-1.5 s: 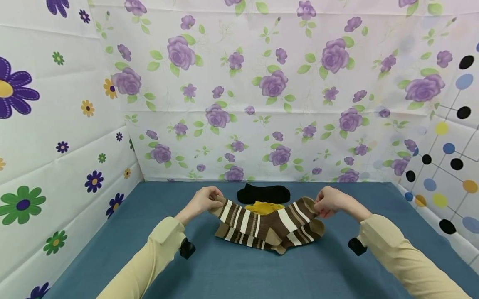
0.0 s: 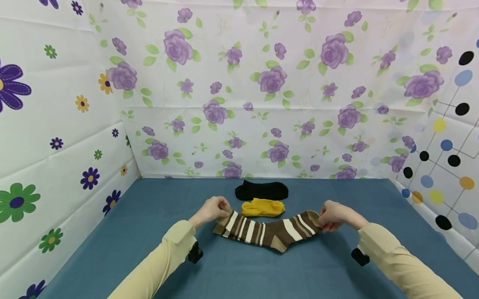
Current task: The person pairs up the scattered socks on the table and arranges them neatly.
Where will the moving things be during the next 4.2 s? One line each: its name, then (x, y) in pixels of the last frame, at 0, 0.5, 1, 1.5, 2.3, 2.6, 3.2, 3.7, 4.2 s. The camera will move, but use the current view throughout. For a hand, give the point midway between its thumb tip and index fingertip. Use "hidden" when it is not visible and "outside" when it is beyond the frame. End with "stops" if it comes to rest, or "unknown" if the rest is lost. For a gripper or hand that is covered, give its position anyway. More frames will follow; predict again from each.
left hand: (227, 209) (227, 210) (227, 209) (226, 213) (221, 209) (219, 205) (233, 221) (239, 232) (237, 230)
right hand: (318, 221) (312, 217) (313, 211) (314, 214) (313, 214) (313, 209) (300, 210) (290, 231) (290, 232)

